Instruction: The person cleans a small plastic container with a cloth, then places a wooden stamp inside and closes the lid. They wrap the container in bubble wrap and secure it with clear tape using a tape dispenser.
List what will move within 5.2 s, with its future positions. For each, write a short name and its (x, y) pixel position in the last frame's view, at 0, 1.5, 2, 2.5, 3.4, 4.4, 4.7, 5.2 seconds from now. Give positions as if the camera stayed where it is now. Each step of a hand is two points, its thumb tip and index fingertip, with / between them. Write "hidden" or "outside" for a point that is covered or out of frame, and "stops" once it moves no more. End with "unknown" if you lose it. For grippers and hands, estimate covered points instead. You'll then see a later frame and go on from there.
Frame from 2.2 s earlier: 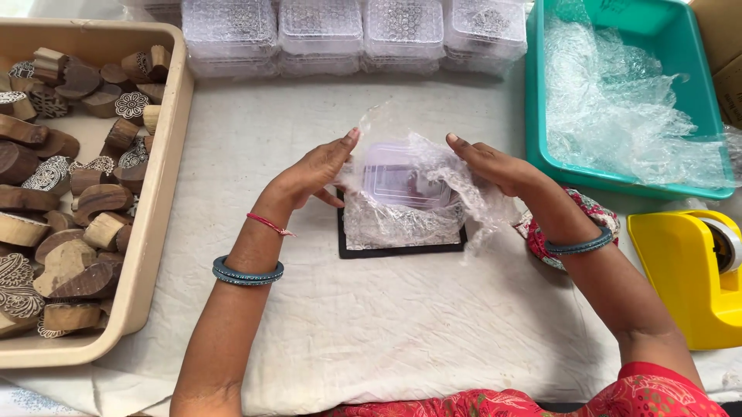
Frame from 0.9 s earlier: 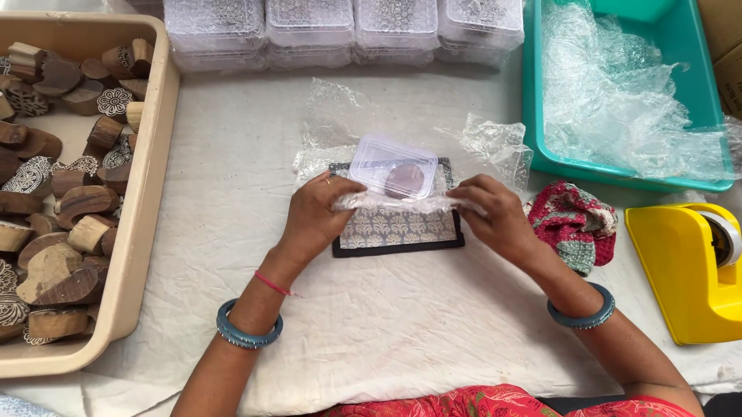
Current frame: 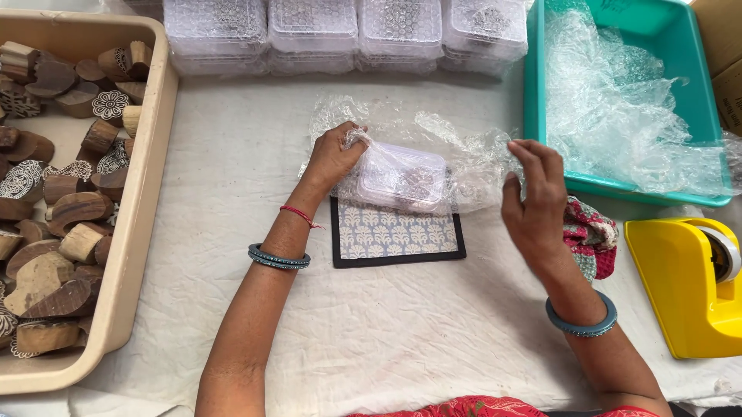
left hand: (367, 141)/(364, 129) (404, 190)/(398, 156) (406, 186)/(386, 139) (388, 168)/(389, 159) (399, 183)/(384, 170) (328, 161)/(353, 129) (313, 192)/(315, 193) (384, 185)/(384, 148)
right hand: (503, 174)/(505, 147) (403, 139)/(413, 129) (407, 160)/(409, 155) (410, 171)/(411, 158) (441, 198)/(437, 187) (397, 209)/(391, 173) stops

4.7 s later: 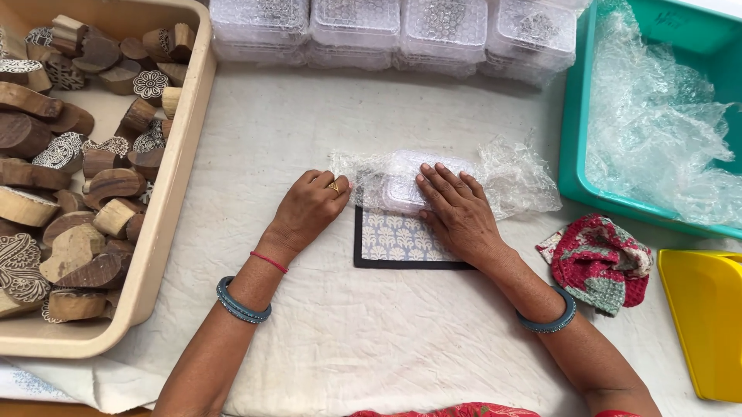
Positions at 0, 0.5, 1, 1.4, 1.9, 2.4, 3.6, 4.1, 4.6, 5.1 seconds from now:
small clear plastic container: (429, 183) (434, 186) (432, 186) (439, 190) (435, 192) (434, 190) (432, 192) (439, 195) (435, 187) (435, 187)
bubble wrap sheet: (441, 182) (451, 183) (450, 183) (449, 188) (450, 191) (444, 190) (439, 192) (445, 193) (440, 185) (426, 182)
left hand: (341, 190)/(342, 191) (415, 189)/(418, 151) (410, 212)/(414, 175) (423, 223)/(442, 184) (422, 217)/(439, 185) (421, 217)/(437, 185) (421, 218)/(436, 185) (457, 195)/(436, 170) (512, 177)/(504, 177) (506, 183)/(499, 187)
right hand: (422, 214)/(420, 177) (423, 213)/(420, 178) (425, 217)/(419, 188) (484, 171)/(467, 148) (540, 192)/(540, 183) (514, 177)/(487, 127) (526, 198)/(532, 182) (529, 182)/(540, 161) (529, 174)/(524, 163) (508, 209)/(513, 205)

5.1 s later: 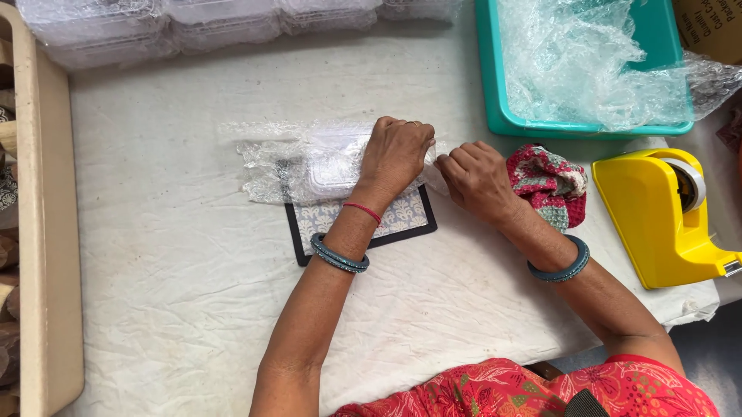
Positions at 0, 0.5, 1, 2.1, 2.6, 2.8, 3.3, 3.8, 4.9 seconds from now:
small clear plastic container: (351, 161) (351, 161) (351, 161) (351, 161) (351, 161) (361, 166) (352, 166) (343, 165) (323, 166)
bubble wrap sheet: (342, 161) (338, 163) (340, 163) (346, 167) (346, 167) (352, 163) (328, 160) (301, 165) (313, 175)
small scrap of bubble wrap: hidden (452, 213) (467, 176) hidden hidden hidden hidden hidden hidden
left hand: (432, 139)/(426, 144) (417, 139)/(421, 140) (438, 136)/(427, 142) (408, 89)/(418, 66) (353, 149)/(339, 113) (364, 177)/(350, 143) (352, 213)/(345, 210) (356, 215)/(344, 167) (306, 256)/(298, 236)
right hand: (439, 166)/(443, 160) (464, 242)/(470, 242) (456, 215)/(482, 171) unknown

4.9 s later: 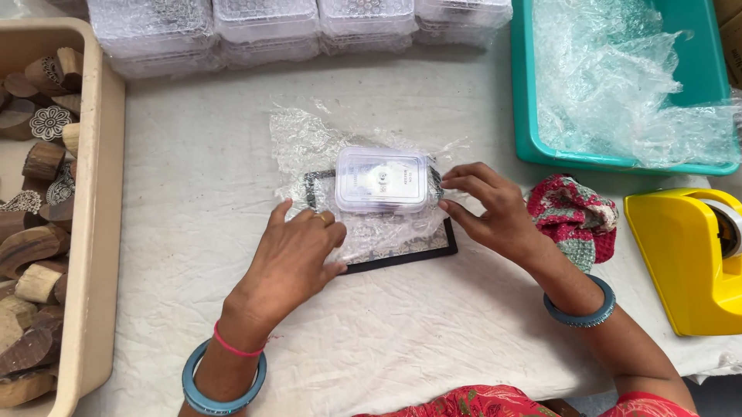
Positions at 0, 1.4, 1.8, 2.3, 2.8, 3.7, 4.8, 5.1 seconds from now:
bubble wrap sheet: (365, 185) (354, 172) (358, 171) (361, 160) (369, 160) (351, 171) (372, 188) (371, 184)
left hand: (341, 261)/(336, 241) (332, 176)/(324, 181) (315, 148)/(315, 170) (361, 197)/(355, 169) (333, 165)/(316, 131) (392, 202)/(381, 162) (386, 205)/(367, 171) (386, 206)/(368, 175)
right hand: (441, 201)/(445, 188) (386, 131)/(394, 83) (409, 185)/(410, 163) (414, 147)/(418, 141) (415, 149)/(421, 145) (367, 128)/(366, 118) (437, 161)/(437, 123) (425, 181)/(414, 171)

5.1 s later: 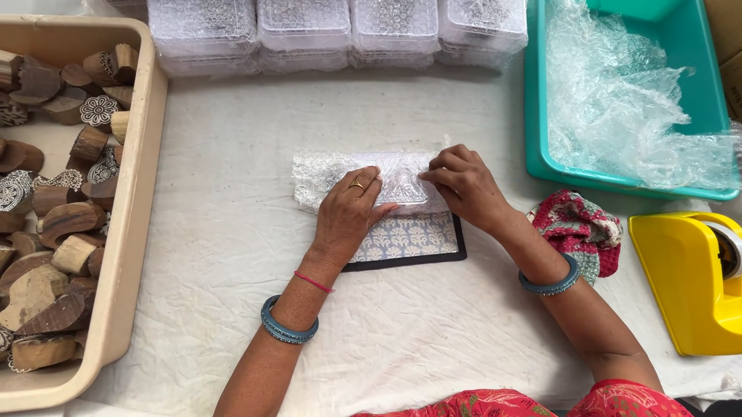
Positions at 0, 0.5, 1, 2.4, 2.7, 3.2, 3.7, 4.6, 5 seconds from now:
small clear plastic container: (391, 183) (389, 181) (383, 184) (389, 189) (390, 190) (399, 190) (426, 186) stops
bubble wrap sheet: (383, 181) (382, 181) (379, 182) (385, 185) (387, 186) (387, 184) (399, 180) stops
left hand: (395, 207)/(379, 178) (393, 206)/(381, 178) (288, 213)/(277, 211) (375, 218)/(377, 183) (371, 206)/(379, 189) (360, 194)/(371, 184) (366, 188)/(375, 177) (358, 186)/(366, 172) (357, 189)/(366, 172)
right hand: (432, 186)/(421, 176) (397, 203)/(389, 168) (395, 209)/(388, 180) (398, 217)/(393, 194) (405, 214)/(400, 200) (408, 210)/(400, 195) (650, 262)/(658, 251) outside outside

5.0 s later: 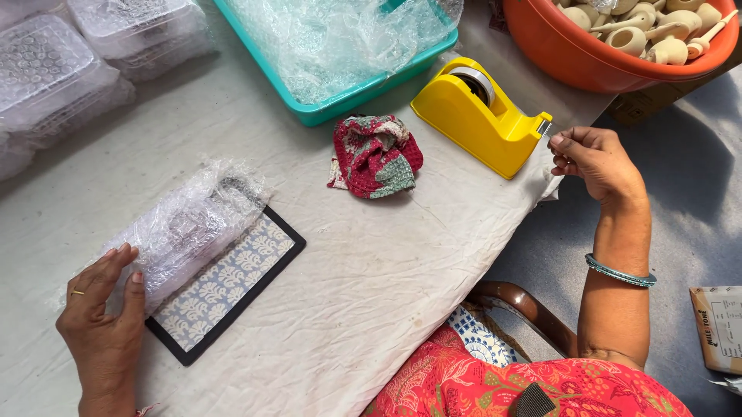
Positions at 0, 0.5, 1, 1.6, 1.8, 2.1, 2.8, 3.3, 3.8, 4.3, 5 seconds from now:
small clear plastic container: (176, 241) (187, 236) (182, 242) (168, 246) (171, 244) (179, 236) (181, 231) (179, 229) (185, 230) (183, 228) (197, 224)
bubble wrap sheet: (177, 236) (184, 233) (175, 241) (165, 243) (168, 240) (174, 233) (184, 225) (183, 222) (187, 226) (187, 223) (197, 218)
strip of clear tape: (550, 138) hidden hidden (183, 222) (187, 219) (201, 219) hidden hidden hidden hidden hidden
strip of clear tape: hidden hidden hidden hidden hidden hidden hidden hidden (535, 101) (553, 123) (559, 156)
left hand: (142, 275)/(135, 254) (150, 266)/(140, 242) (156, 265)/(152, 240) (155, 261)/(161, 251) (159, 260)/(164, 249) (155, 261)/(158, 245) (145, 269)/(149, 255) (144, 269)/(148, 256) (149, 271)/(152, 257) (143, 273)/(148, 259) (158, 261)/(159, 244)
right hand: (555, 139)/(552, 146) (567, 145)/(570, 161) unknown

